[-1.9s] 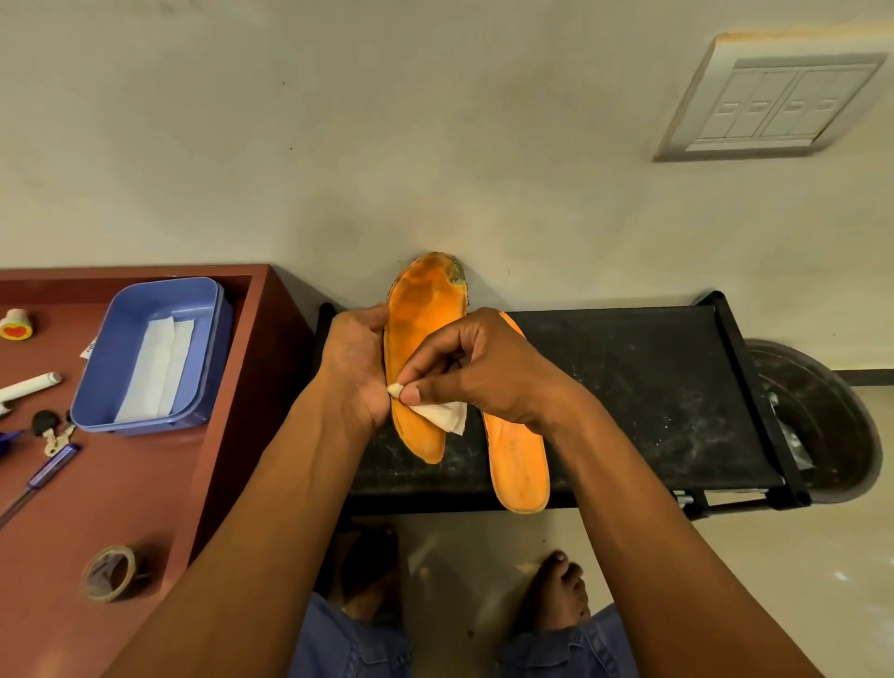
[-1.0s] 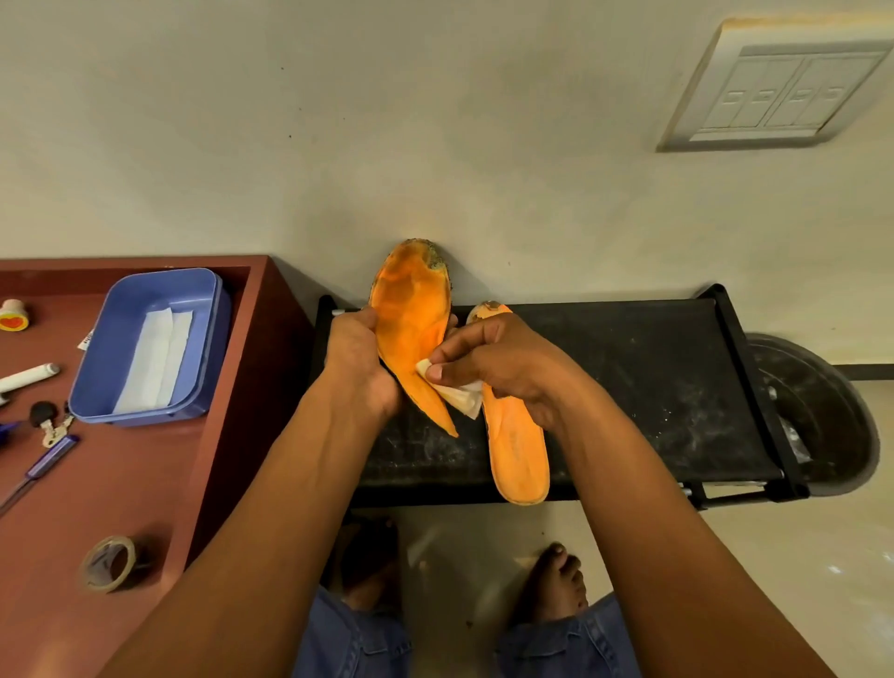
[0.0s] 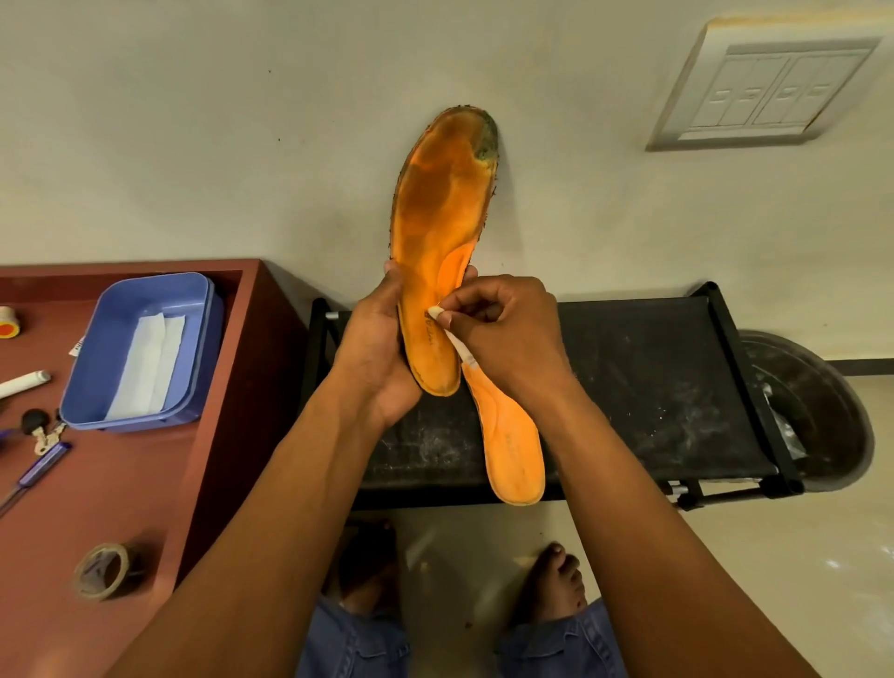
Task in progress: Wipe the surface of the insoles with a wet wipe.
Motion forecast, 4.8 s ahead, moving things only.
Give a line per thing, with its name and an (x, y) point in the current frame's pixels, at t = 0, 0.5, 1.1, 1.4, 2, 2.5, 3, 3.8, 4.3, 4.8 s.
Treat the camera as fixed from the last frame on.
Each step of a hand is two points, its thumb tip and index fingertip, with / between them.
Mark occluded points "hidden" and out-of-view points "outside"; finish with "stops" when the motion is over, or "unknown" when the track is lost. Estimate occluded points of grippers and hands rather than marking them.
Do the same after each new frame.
darker stained orange insole: (437, 245) (386, 241) (341, 249) (338, 252) (357, 258) (432, 277) (397, 266) (351, 270) (378, 278) (377, 284)
white wet wipe: (454, 340) (439, 382) (437, 393) (436, 372) (410, 354) (444, 379) (432, 391) (441, 401) (447, 383) (473, 377)
left hand: (387, 260)/(454, 273) (352, 269)/(418, 266) (326, 281)/(396, 266) (325, 284)/(391, 265) (343, 287)/(411, 280) (407, 298)/(467, 308) (378, 294)/(423, 298) (344, 302)/(394, 290) (373, 306)/(411, 300) (377, 294)/(372, 303)
right hand: (435, 311)/(440, 304) (408, 351)/(411, 344) (405, 369)/(405, 359) (410, 335)/(416, 334) (408, 352)/(407, 347) (420, 350)/(416, 341) (410, 368)/(407, 361) (408, 380)/(408, 372) (414, 350)/(420, 348) (444, 357)/(446, 352)

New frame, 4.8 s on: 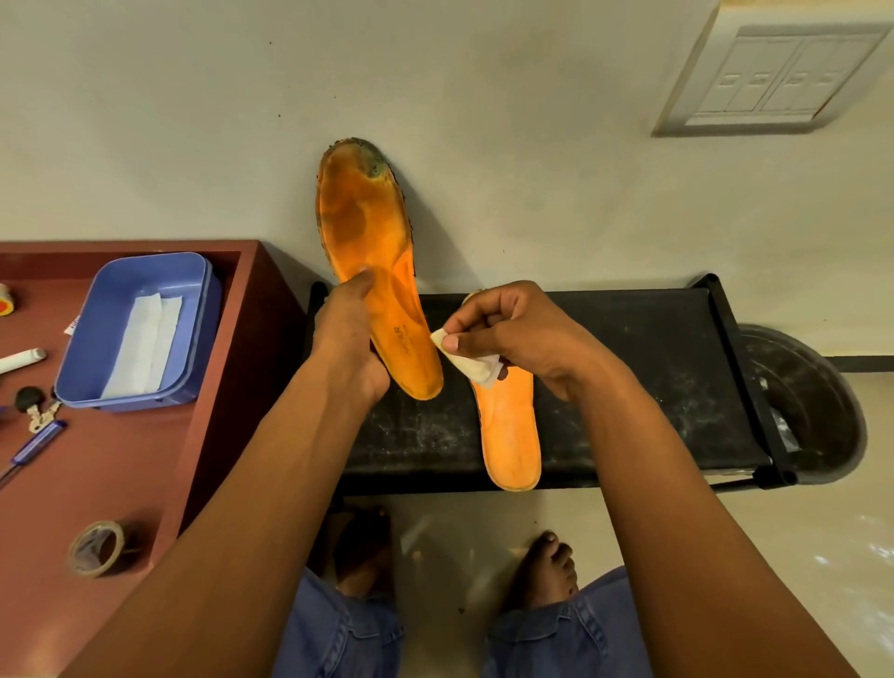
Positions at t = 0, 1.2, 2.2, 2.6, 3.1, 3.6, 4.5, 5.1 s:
darker stained orange insole: (377, 266) (407, 366) (402, 436) stops
lighter orange insole with brown underside: (506, 398) (506, 398) (507, 382) (495, 365) (461, 348) (478, 363) (494, 375) (474, 371)
white wet wipe: (472, 362) (520, 321) (514, 377) (494, 354) (474, 339) (488, 307) (481, 311) (467, 336)
left hand: (377, 278)/(371, 287) (435, 358)/(382, 314) (472, 322)/(475, 334) (452, 288)/(468, 304) (383, 245)/(452, 265) (439, 254)/(495, 285) (439, 261)/(497, 287) (415, 256)/(477, 283)
right hand: (444, 341)/(445, 336) (520, 301)/(518, 299) (509, 352)/(517, 346) (496, 332)/(499, 331) (470, 312)/(465, 311) (487, 266)/(494, 266) (480, 272)/(471, 269) (459, 301)/(450, 295)

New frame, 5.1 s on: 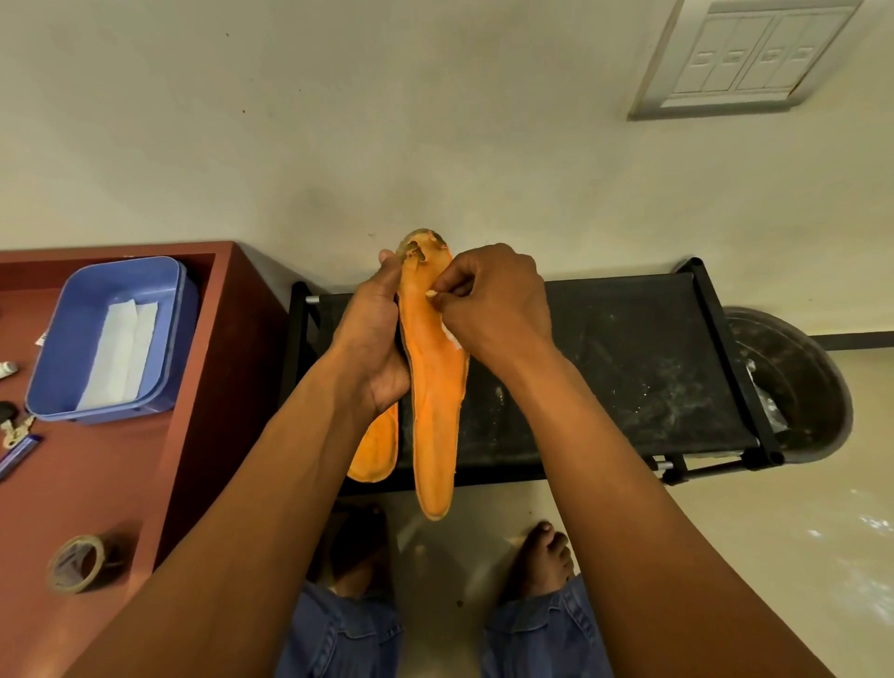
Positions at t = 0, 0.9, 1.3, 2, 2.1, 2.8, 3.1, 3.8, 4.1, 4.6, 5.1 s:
lighter orange insole with brown underside: (436, 369) (430, 363) (436, 368) (438, 365) (444, 366) (405, 340) (436, 362) (385, 323) (394, 330) (384, 304) (349, 261)
white wet wipe: (448, 330) (429, 327) (436, 317) (451, 302) (465, 257) (422, 347) (462, 263) (413, 348) (430, 334) (422, 325) (411, 358)
left hand: (390, 250)/(456, 276) (376, 247)/(449, 267) (385, 251)/(455, 269) (400, 250)/(466, 272) (413, 252)/(475, 278) (342, 239)/(419, 262) (392, 248)/(456, 275) (312, 244)/(388, 251) (326, 243)/(391, 254) (310, 227)/(400, 241) (279, 224)/(383, 213)
right hand: (439, 295)/(430, 290) (409, 294)/(409, 285) (416, 282)/(415, 269) (455, 258)/(448, 259) (474, 247)/(468, 250) (398, 307)/(397, 304) (476, 257)/(463, 255) (386, 320)/(386, 311) (412, 300)/(411, 295) (403, 299)/(405, 289) (382, 330)/(379, 317)

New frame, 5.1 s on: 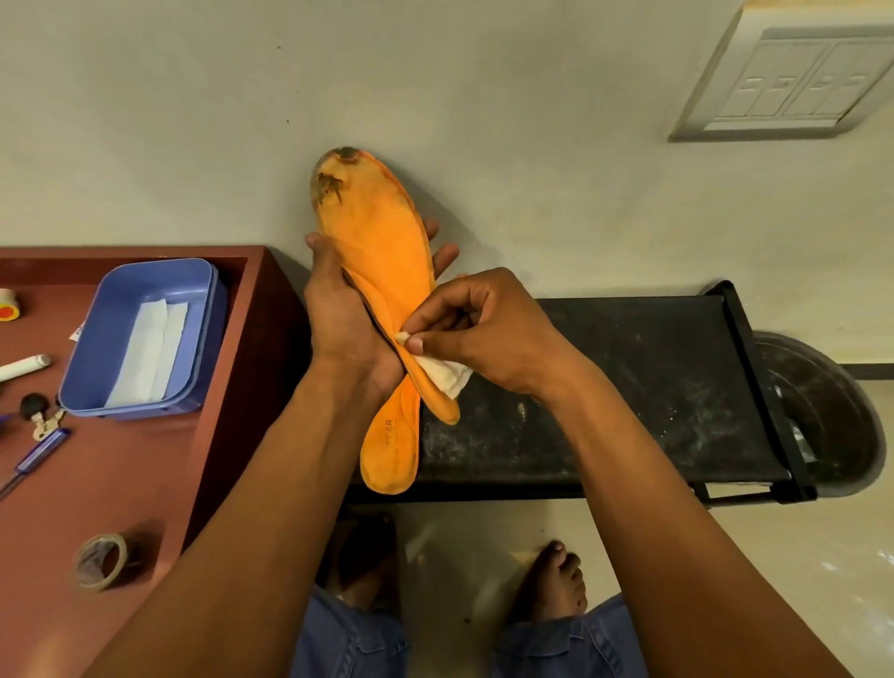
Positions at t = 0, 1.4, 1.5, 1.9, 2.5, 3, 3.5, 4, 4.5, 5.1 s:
lighter orange insole with brown underside: (387, 273) (423, 279) (396, 271) (429, 276) (382, 258) (371, 259) (409, 203) (377, 206) (371, 208) (345, 210)
white wet wipe: (441, 372) (442, 348) (429, 362) (447, 293) (441, 336) (444, 371) (451, 322) (439, 366) (439, 371) (436, 383)
left hand: (319, 233)/(419, 226) (368, 242)/(450, 260) (336, 236)/(422, 245) (368, 236)/(451, 244) (311, 231)/(396, 231) (300, 230)/(388, 230) (347, 215)/(456, 221) (324, 215)/(451, 229) (316, 219)/(429, 227) (291, 225)/(407, 226)
right hand: (414, 343)/(411, 329) (411, 310)/(415, 302) (396, 331)/(398, 319) (448, 283)/(450, 282) (419, 297)/(423, 294) (409, 342)/(409, 330) (433, 287)/(436, 275) (407, 333)/(407, 321) (408, 338)/(406, 328) (407, 354)/(405, 341)

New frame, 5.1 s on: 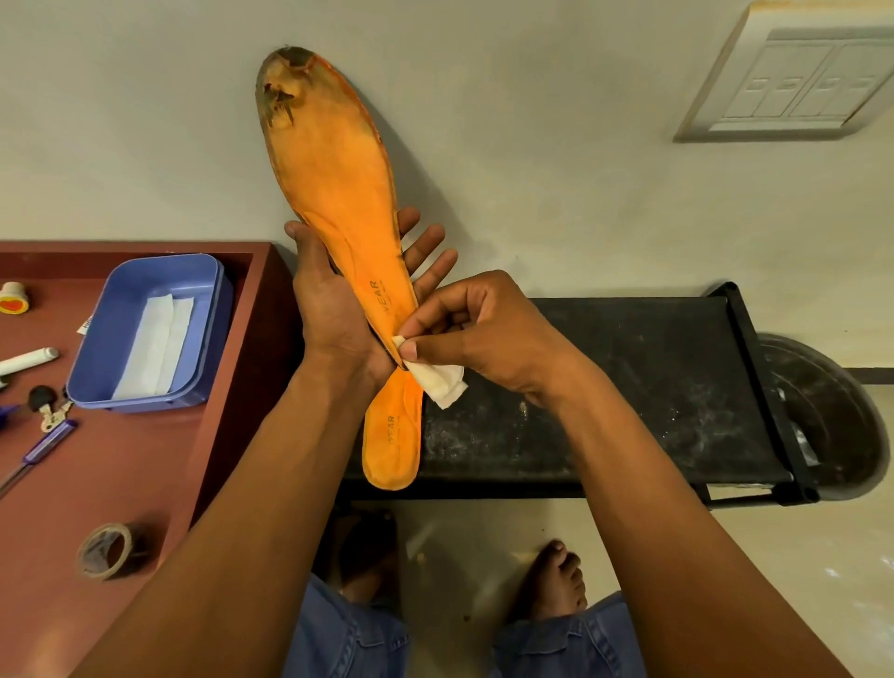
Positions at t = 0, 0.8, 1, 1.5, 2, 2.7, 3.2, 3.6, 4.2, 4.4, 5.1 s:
lighter orange insole with brown underside: (349, 207) (407, 211) (433, 213) (356, 212) (388, 207) (367, 198) (439, 209) (480, 224) (481, 219) (506, 238) (472, 276)
white wet wipe: (437, 379) (434, 342) (446, 319) (419, 359) (412, 291) (425, 350) (444, 318) (484, 286) (472, 288) (514, 269) (531, 272)
left hand: (295, 221)/(411, 223) (363, 223)/(470, 252) (382, 235)/(468, 243) (306, 223)/(416, 232) (340, 230)/(432, 225) (320, 215)/(433, 222) (391, 228)/(479, 243) (439, 238)/(509, 243) (431, 237)/(500, 245) (460, 242)/(518, 246) (477, 263)/(451, 240)
right hand: (409, 350)/(407, 337) (414, 308)/(415, 297) (432, 276)/(432, 265) (404, 334)/(394, 316) (420, 284)/(417, 282) (399, 321)/(402, 309) (432, 281)/(431, 270) (483, 245)/(486, 234) (476, 250)/(475, 237) (530, 224)/(532, 216) (531, 237)/(532, 226)

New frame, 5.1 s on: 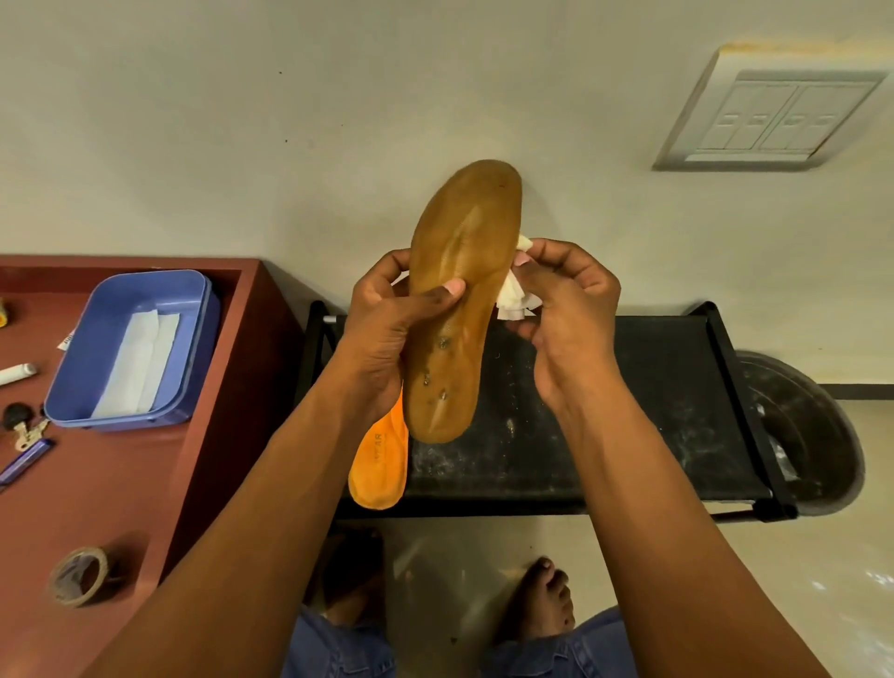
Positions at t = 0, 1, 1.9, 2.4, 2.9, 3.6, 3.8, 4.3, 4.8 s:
lighter orange insole with brown underside: (458, 296) (398, 347) (419, 349) (436, 347) (427, 342) (437, 344) (453, 346) (418, 342) (440, 350)
white wet wipe: (515, 294) (442, 350) (437, 329) (468, 334) (455, 336) (457, 332) (480, 319) (429, 355) (470, 318)
left hand: (463, 285)/(438, 261) (368, 241)/(403, 226) (406, 262)/(463, 270) (421, 265)/(471, 273) (409, 259)/(464, 268) (419, 265)/(476, 275) (428, 269)/(478, 273) (392, 259)/(458, 267) (422, 267)/(476, 276)
right hand: (515, 259)/(517, 249) (422, 309)/(427, 305) (421, 291)/(431, 286) (466, 284)/(468, 283) (449, 287)/(452, 290) (455, 287)/(457, 288) (482, 274)/(483, 274) (414, 309)/(418, 306) (465, 272)/(470, 274)

